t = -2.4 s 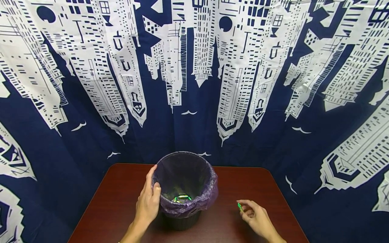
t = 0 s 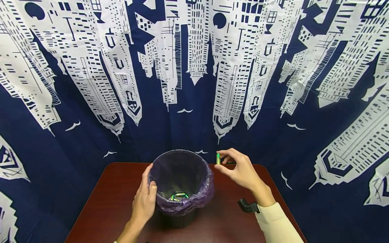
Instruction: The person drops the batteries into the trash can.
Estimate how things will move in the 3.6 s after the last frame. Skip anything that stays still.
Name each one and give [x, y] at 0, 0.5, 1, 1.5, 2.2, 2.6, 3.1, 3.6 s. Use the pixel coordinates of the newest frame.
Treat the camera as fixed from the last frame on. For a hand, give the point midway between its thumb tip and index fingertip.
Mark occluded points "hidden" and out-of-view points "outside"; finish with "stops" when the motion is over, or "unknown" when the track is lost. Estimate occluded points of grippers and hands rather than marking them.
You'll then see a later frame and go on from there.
green AA battery: [218, 159] [204, 150] [189, 143] [181, 143] hidden hidden hidden hidden
right hand: [221, 160] [206, 152] [191, 145] [184, 144] [188, 156] [193, 159] [202, 161] [214, 166]

